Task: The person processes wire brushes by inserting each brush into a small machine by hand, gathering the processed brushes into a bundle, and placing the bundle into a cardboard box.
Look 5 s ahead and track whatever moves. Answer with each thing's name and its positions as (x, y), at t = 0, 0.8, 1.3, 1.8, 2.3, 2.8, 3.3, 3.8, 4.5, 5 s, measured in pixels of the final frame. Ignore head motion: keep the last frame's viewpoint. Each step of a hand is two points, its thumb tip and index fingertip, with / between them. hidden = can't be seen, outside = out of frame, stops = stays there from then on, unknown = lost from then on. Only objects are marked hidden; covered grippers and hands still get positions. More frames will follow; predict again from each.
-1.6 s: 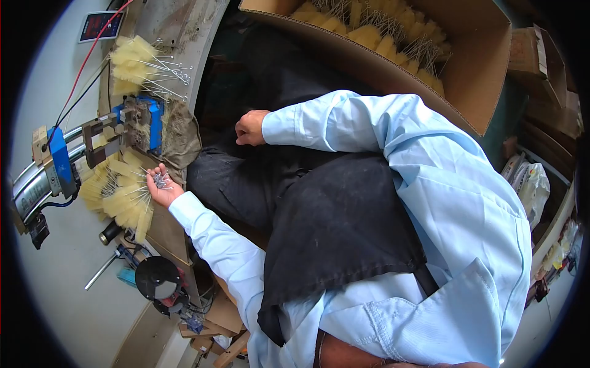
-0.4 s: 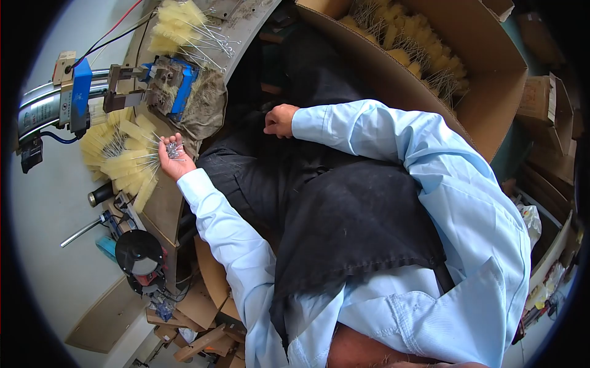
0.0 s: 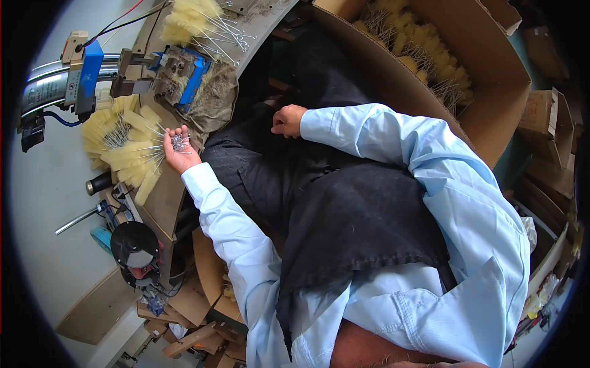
bundle of yellow wire brushes: (145, 153) (145, 154) (145, 154) (145, 154) (147, 152) (144, 143) (143, 144) (140, 164) (160, 203) (130, 172)
left hand: (164, 135)/(168, 129) (163, 137)/(166, 130) (162, 139)/(165, 132) (163, 138)/(165, 130) (163, 134)/(167, 130) (164, 130)/(169, 127) (165, 130)/(170, 125) (167, 145)/(165, 137) (182, 173)/(187, 168) (147, 142)/(153, 142)
right hand: (273, 129)/(280, 131) (274, 132)/(281, 133) (275, 130)/(281, 132) (273, 132)/(279, 133) (272, 135)/(276, 133) (274, 134)/(276, 129) (277, 133)/(280, 130) (249, 125)/(251, 126) (161, 97)/(167, 103) (153, 92)/(163, 99)

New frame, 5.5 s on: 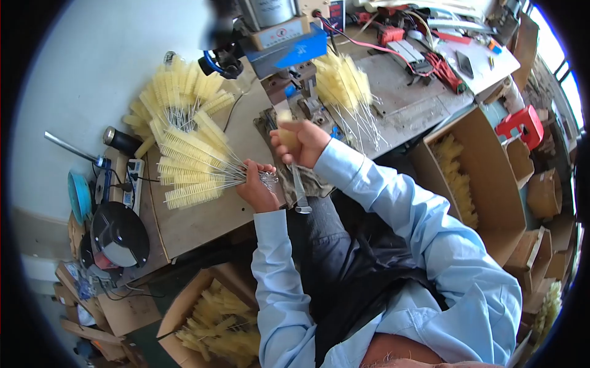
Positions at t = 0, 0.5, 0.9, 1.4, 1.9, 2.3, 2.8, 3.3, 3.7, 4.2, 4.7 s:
bundle of yellow wire brushes: (205, 166) (206, 164) (212, 165) (213, 163) (256, 191) (246, 219) (262, 189) (211, 189) (208, 178) (212, 175) (214, 171)
yellow wire brush: (292, 152) (328, 141) (331, 135) (348, 92) hidden hidden hidden hidden hidden hidden hidden
yellow wire brush: hidden hidden hidden hidden (286, 153) (297, 164) (325, 142) (303, 148) (306, 140) (317, 152) (333, 136)
left hand: (250, 162)/(253, 164) (251, 159)/(255, 164) (252, 159)/(256, 161) (258, 168)/(250, 157) (313, 205)/(307, 190) (303, 226)/(294, 214) (310, 218)/(308, 207) (258, 190)/(252, 184) (256, 177)/(250, 173) (258, 178)/(256, 177) (261, 174)/(259, 174)
right hand: (281, 116)/(273, 136) (323, 116)/(316, 134) (322, 111)/(318, 127) (336, 86)/(344, 84) (276, 147)/(282, 154) (291, 145)/(282, 156) (336, 116)/(318, 126) (293, 119)/(286, 137) (304, 106)/(284, 132) (311, 133)/(305, 150) (326, 115)/(321, 130)

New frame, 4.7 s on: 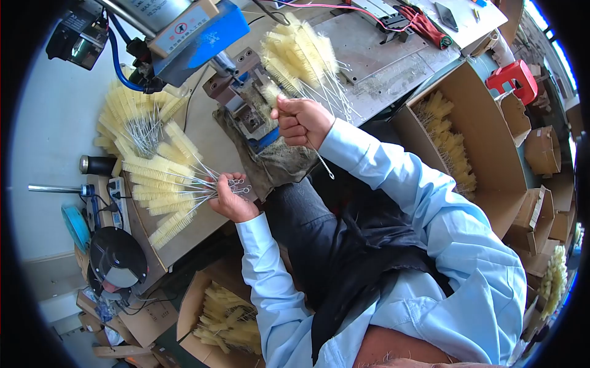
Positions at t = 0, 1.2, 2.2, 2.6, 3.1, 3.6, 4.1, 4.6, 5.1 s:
bundle of yellow wire brushes: (175, 184) (211, 206) (181, 179) (181, 177) (182, 177) (182, 178) (193, 184) (223, 206) (191, 207)
yellow wire brush: hidden (251, 149) (251, 145) (255, 142) (288, 121) (302, 107) hidden hidden hidden
yellow wire brush: hidden hidden hidden hidden hidden hidden hidden (240, 144) (258, 137)
left hand: (223, 176)/(223, 175) (268, 228)/(259, 213) (230, 175)/(223, 169) (230, 175)/(223, 169) (228, 174)/(222, 168) (214, 176)/(213, 166) (243, 188)/(242, 180) (277, 213)/(273, 206) (242, 203)/(243, 199)
right hand: (280, 97)/(276, 116) (240, 135)/(241, 153) (232, 119)/(230, 137) (241, 126)/(240, 144) (278, 96)/(272, 113) (286, 82)/(282, 104) (234, 138)/(241, 122) (228, 141)/(233, 142) (246, 123)/(245, 140)

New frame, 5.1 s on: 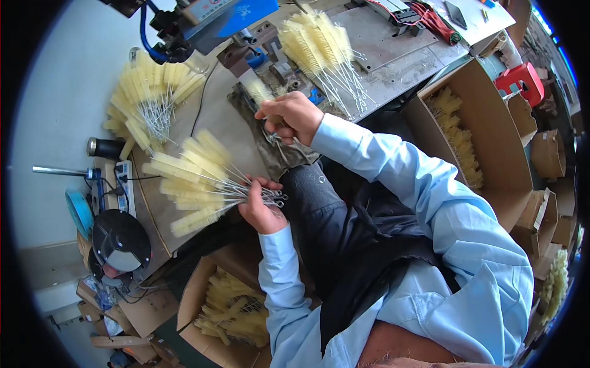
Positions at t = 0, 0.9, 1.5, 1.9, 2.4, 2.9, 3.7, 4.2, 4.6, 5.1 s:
bundle of yellow wire brushes: (203, 184) (192, 163) (193, 162) (192, 163) (190, 165) (191, 162) (196, 165) (214, 174) (214, 226) (188, 183)
yellow wire brush: (275, 115) (297, 116) (305, 99) (308, 102) (302, 107) (308, 101) (320, 66) hidden hidden hidden
yellow wire brush: hidden hidden hidden hidden hidden hidden hidden (252, 132) (282, 122) (275, 115)
left hand: (255, 181)/(257, 178) (236, 154)/(235, 151) (236, 153)/(234, 147) (236, 155)/(234, 148) (235, 156)/(234, 151) (236, 155)/(233, 149) (236, 164)/(228, 152) (277, 180)/(269, 164) (261, 201)/(258, 194) (232, 166)/(235, 160)
right hand: (264, 101)/(262, 118) (289, 97)/(288, 111) (295, 80)/(296, 92) (291, 85)/(295, 96) (293, 83)/(291, 100) (298, 78)/(298, 95) (306, 54)/(316, 40) (239, 131)/(250, 136) (276, 102)/(269, 117) (265, 97)/(264, 116)

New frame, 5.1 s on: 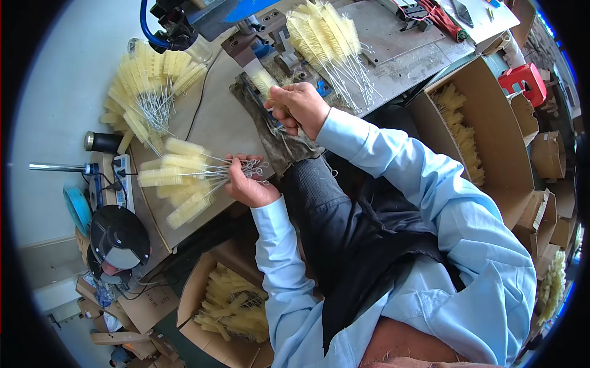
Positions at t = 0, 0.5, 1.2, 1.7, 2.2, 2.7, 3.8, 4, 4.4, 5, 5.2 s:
bundle of yellow wire brushes: (189, 178) (189, 174) (192, 171) (194, 170) (193, 171) (206, 169) (202, 160) (192, 158) (181, 162) (186, 156) (187, 154)
yellow wire brush: (281, 107) (278, 112) (319, 93) (315, 89) (328, 80) hidden hidden hidden hidden hidden hidden
yellow wire brush: hidden hidden hidden hidden hidden hidden (283, 109) (235, 68) (268, 115) (311, 93) (313, 91)
left hand: (235, 160)/(238, 154) (236, 157)/(242, 153) (237, 155)/(233, 148) (239, 154)/(234, 148) (238, 157)/(232, 150) (264, 171)/(262, 162) (256, 155)/(256, 151) (246, 150)/(247, 147) (235, 147)/(232, 144) stops
right hand: (271, 88)/(269, 107) (263, 72)/(256, 97) (312, 71)/(304, 96) (307, 67)/(298, 89) (315, 56)/(310, 81) (265, 96)/(269, 93) (262, 73)/(259, 104) (268, 66)/(258, 95) (255, 99)/(255, 120) (301, 73)/(298, 95) (300, 69)/(298, 91)

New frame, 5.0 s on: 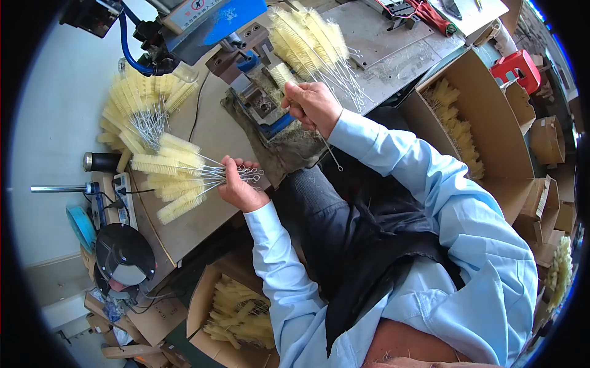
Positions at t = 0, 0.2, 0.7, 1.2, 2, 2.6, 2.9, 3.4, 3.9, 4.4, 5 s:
bundle of yellow wire brushes: (183, 175) (183, 173) (183, 177) (230, 168) (247, 149) (258, 159) (257, 159) (258, 158) (260, 156) (243, 202) (246, 209)
yellow wire brush: (300, 104) (302, 101) (319, 74) hidden hidden hidden hidden hidden hidden hidden hidden
left hand: (229, 159)/(230, 157) (230, 159)/(231, 157) (232, 164)/(231, 160) (285, 181)/(280, 171) outside unknown
right hand: (288, 84)/(287, 107) (286, 81)/(287, 103) (299, 54)/(302, 73) (278, 190)/(281, 167) (270, 192)/(269, 185) (287, 199)/(287, 189) (287, 198)/(287, 190) (285, 194)/(286, 190) (294, 192)/(298, 193) (296, 219)/(302, 226) (296, 229)/(307, 234)

